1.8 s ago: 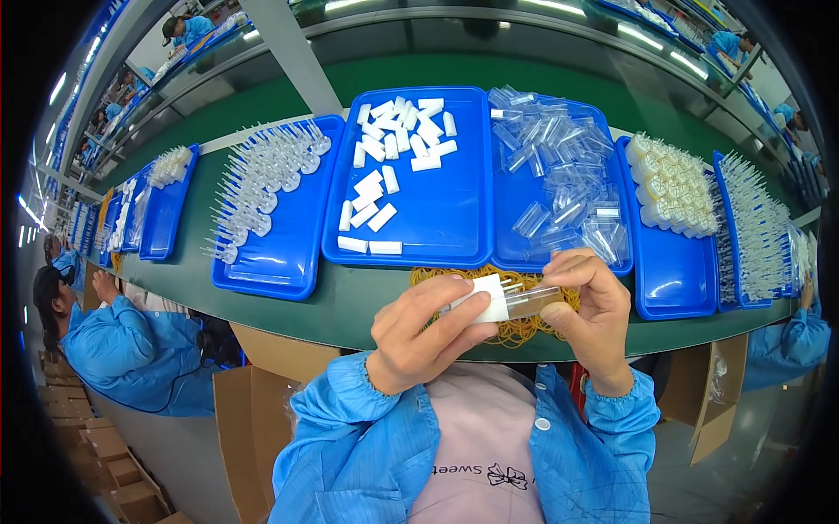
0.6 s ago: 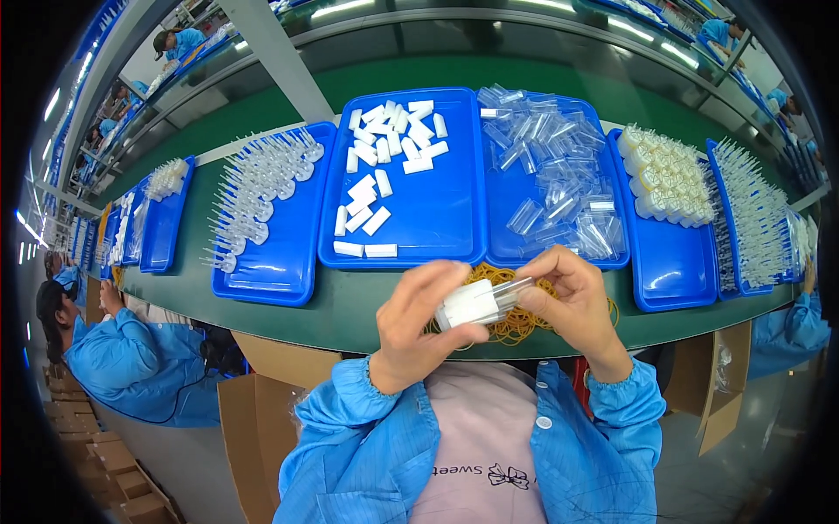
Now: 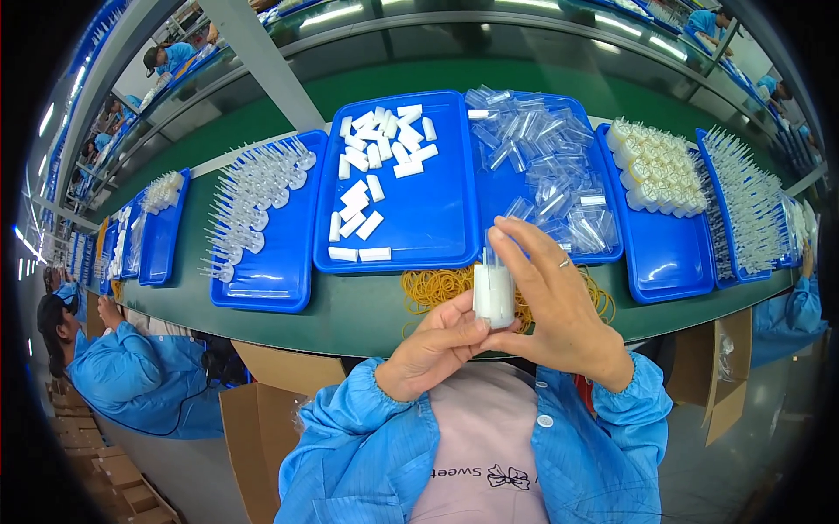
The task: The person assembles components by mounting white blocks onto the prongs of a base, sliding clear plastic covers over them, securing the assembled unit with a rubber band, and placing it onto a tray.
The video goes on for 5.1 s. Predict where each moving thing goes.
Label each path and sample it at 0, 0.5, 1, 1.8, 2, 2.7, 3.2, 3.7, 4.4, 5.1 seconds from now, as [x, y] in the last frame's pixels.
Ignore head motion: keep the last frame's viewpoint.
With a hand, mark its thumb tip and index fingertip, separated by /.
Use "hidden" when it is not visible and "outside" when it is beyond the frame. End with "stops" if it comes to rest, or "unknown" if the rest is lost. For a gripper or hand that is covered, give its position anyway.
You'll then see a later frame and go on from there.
pronged base with white blocks: [493, 293] [481, 302] [476, 299] [436, 285] [405, 274] [421, 271] [413, 269] [415, 276] [412, 284] [415, 288]
clear plastic cover: [496, 257] [484, 285] [481, 296] [442, 285] [410, 275] hidden hidden hidden hidden hidden
clear plastic cover: hidden hidden hidden hidden hidden [496, 140] [446, 180] [450, 236] [468, 250] [460, 270]
left hand: [488, 319]/[507, 287] [466, 309]/[500, 291] [466, 305]/[490, 287] [435, 292]/[435, 260] [386, 276]/[411, 256] [405, 282]/[410, 250] [410, 285]/[395, 247] [421, 302]/[397, 254] [424, 314]/[377, 257] [436, 319]/[391, 268]
right hand: [491, 336]/[491, 236] [484, 335]/[468, 262] [486, 332]/[471, 262] [460, 306]/[433, 257] [497, 140]/[508, 122] [485, 155]/[489, 126] [464, 164]/[450, 157] [458, 231]/[458, 222] [466, 263]/[467, 226] [462, 259]/[469, 255]

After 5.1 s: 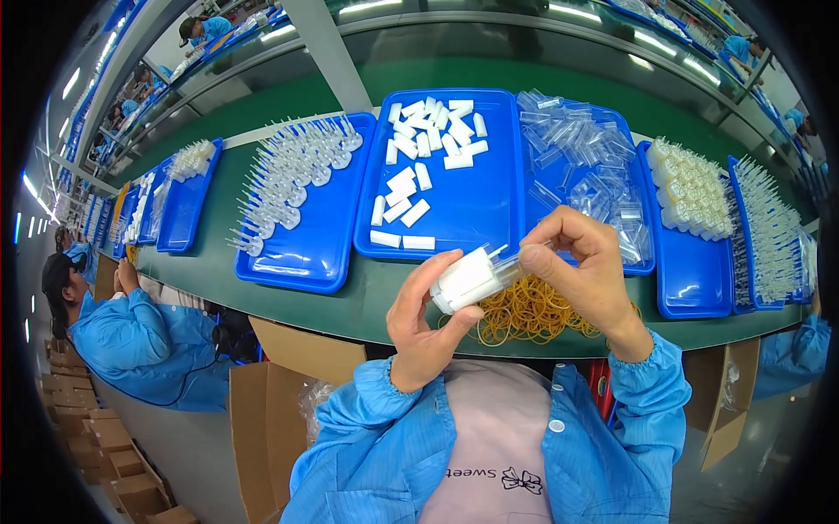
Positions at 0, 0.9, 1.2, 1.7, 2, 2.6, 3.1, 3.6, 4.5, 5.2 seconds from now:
pronged base with white blocks: [467, 279] [462, 277] [464, 284] [468, 280] [470, 278] [481, 299] [478, 287] [505, 290] [506, 304] [505, 295]
clear plastic cover: [516, 265] [501, 271] [499, 284] [508, 273] [503, 279] [521, 294] [528, 287] [539, 271] [515, 297] [516, 291]
left hand: [484, 312]/[445, 257] [477, 297]/[468, 270] [477, 302]/[470, 272] [481, 300]/[479, 274] [482, 297]/[480, 268] [487, 308]/[489, 285] [492, 311]/[485, 273] [498, 302]/[497, 247] [484, 303]/[482, 239] [509, 338]/[486, 247]
right hand: [521, 254]/[526, 251] [507, 268]/[513, 266] [506, 279]/[518, 276] [511, 273]/[516, 268] [512, 288]/[518, 271] [522, 304]/[521, 277] [521, 305]/[533, 273] [536, 309]/[547, 254] [507, 342]/[502, 257] [505, 330]/[504, 242]

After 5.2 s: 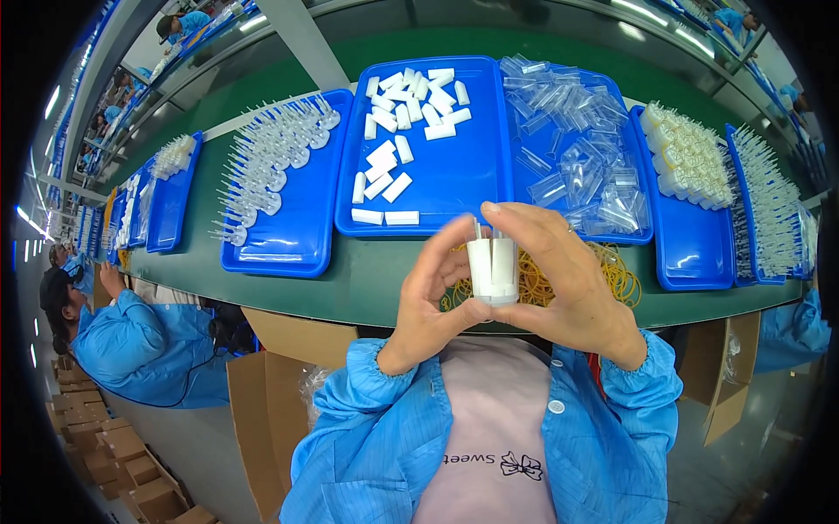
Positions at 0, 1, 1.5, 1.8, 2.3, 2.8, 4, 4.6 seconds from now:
pronged base with white blocks: [493, 270] [486, 263] [492, 271] [495, 255] [489, 230] [507, 226] [498, 239] [499, 242]
clear plastic cover: [503, 265] [504, 257] [513, 261] [518, 243] [519, 226] [549, 226] [620, 200] [575, 227]
left hand: [499, 316]/[471, 218] [504, 298]/[483, 223] [503, 303]/[493, 229] [491, 281]/[471, 238] [474, 253]/[466, 228] [489, 242]/[482, 224] [471, 217]/[517, 202] [495, 252]/[490, 205]
right hand: [495, 307]/[486, 211] [493, 287]/[505, 243] [511, 284]/[523, 251] [524, 243]/[534, 232] [516, 221]/[530, 220] [532, 213]/[542, 214] [640, 197]/[640, 161] [597, 220]/[610, 188]

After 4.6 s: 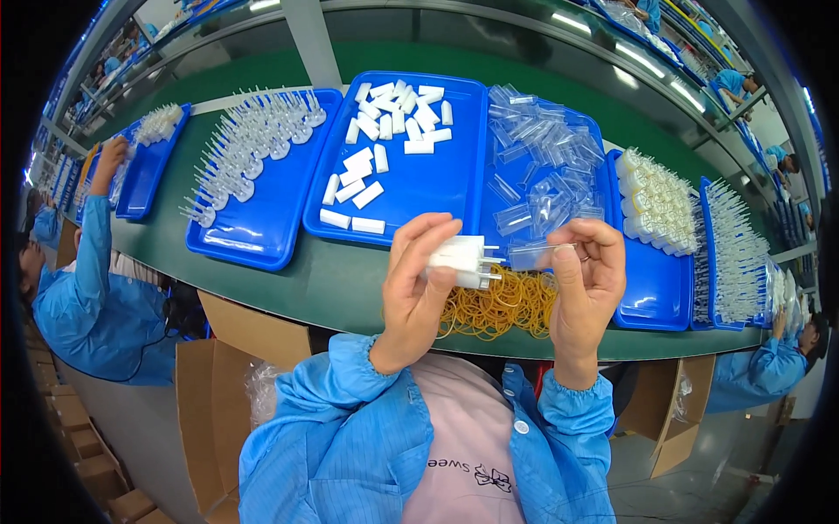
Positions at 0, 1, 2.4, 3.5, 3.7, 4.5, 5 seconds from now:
pronged base with white blocks: [459, 261] [442, 270] [485, 306] [467, 279] [464, 277] [448, 273] [428, 260]
clear plastic cover: [535, 255] [503, 271] [514, 266] [485, 278] [481, 277] [459, 277] [439, 263]
left hand: [454, 269]/[455, 224] [469, 301]/[443, 267] [478, 312]/[497, 290] [462, 303]/[470, 264] [460, 297]/[468, 259] [449, 287]/[455, 254] [439, 275]/[416, 222]
right hand: [557, 251]/[574, 222] [522, 264]/[540, 240] [484, 350]/[509, 248] [466, 315]/[491, 242] [462, 315]/[477, 252] [453, 305]/[450, 245] [494, 185]/[499, 157]

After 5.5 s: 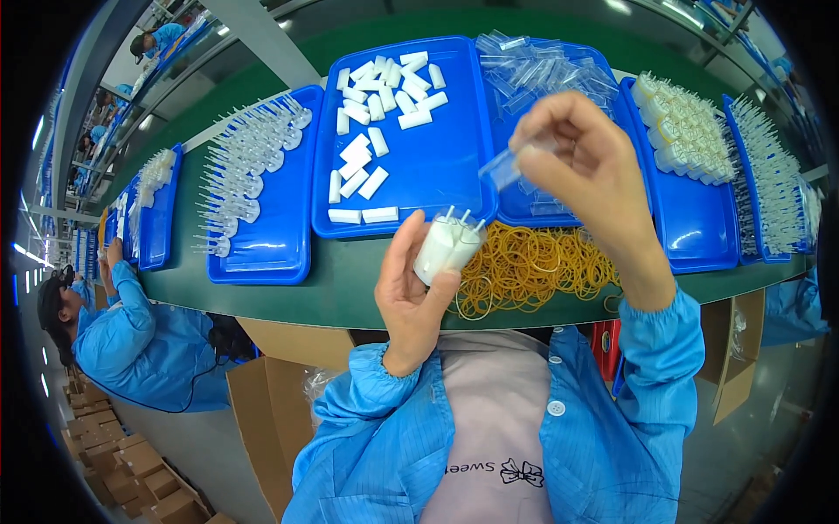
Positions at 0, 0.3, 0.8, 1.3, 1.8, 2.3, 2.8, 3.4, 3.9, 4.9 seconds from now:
pronged base with white blocks: [448, 250] [459, 258] [462, 258] [462, 275] [459, 298] [462, 304] [462, 298] [492, 286] [491, 287] [435, 284]
clear plastic cover: [509, 164] [513, 212] [514, 228] [516, 267] [506, 314] [509, 310] [510, 292] [504, 243] [495, 280] [441, 282]
left hand: [453, 268]/[414, 215] [470, 289]/[434, 232] [475, 294]/[443, 248] [469, 292]/[451, 267] [460, 317]/[441, 293] [466, 328]/[449, 303] [483, 339]/[433, 277] [477, 286]/[500, 239] [464, 263]/[510, 252] [440, 270]/[462, 256]
right hand: [518, 162]/[522, 130] [508, 231]/[519, 178] [503, 246]/[518, 202] [492, 296]/[522, 249] [481, 342]/[515, 304] [486, 338]/[519, 293] [491, 318]/[520, 271] [508, 327]/[518, 222] [483, 321]/[484, 224] [459, 320]/[425, 260]

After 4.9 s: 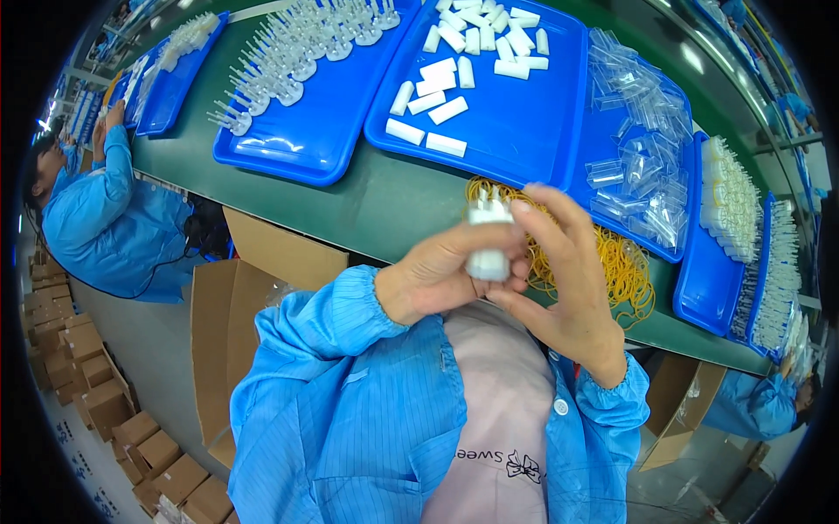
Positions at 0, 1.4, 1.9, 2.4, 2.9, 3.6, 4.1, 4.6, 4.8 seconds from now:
pronged base with white blocks: [489, 238] [371, 227] [369, 227] [443, 262] [479, 295] [493, 291] [508, 306] [475, 254] [492, 305]
yellow rubber band: hidden [460, 258] [459, 257] [474, 243] hidden hidden [495, 308] [550, 314] [547, 301]
left hand: [505, 226]/[524, 221] [417, 224]/[399, 192] [412, 224]/[398, 194] [480, 289]/[473, 265] [508, 305]/[510, 258] [499, 326]/[506, 304] [520, 339]/[525, 309] [451, 254]/[473, 222] [537, 328]/[517, 276]
right hand: [504, 285]/[516, 208] [510, 217]/[502, 204] [463, 249]/[469, 247] [487, 242]/[486, 233] [484, 277]/[471, 217] [473, 355]/[423, 337] [481, 379]/[441, 372] [567, 423]/[573, 396] [588, 300]/[564, 241]

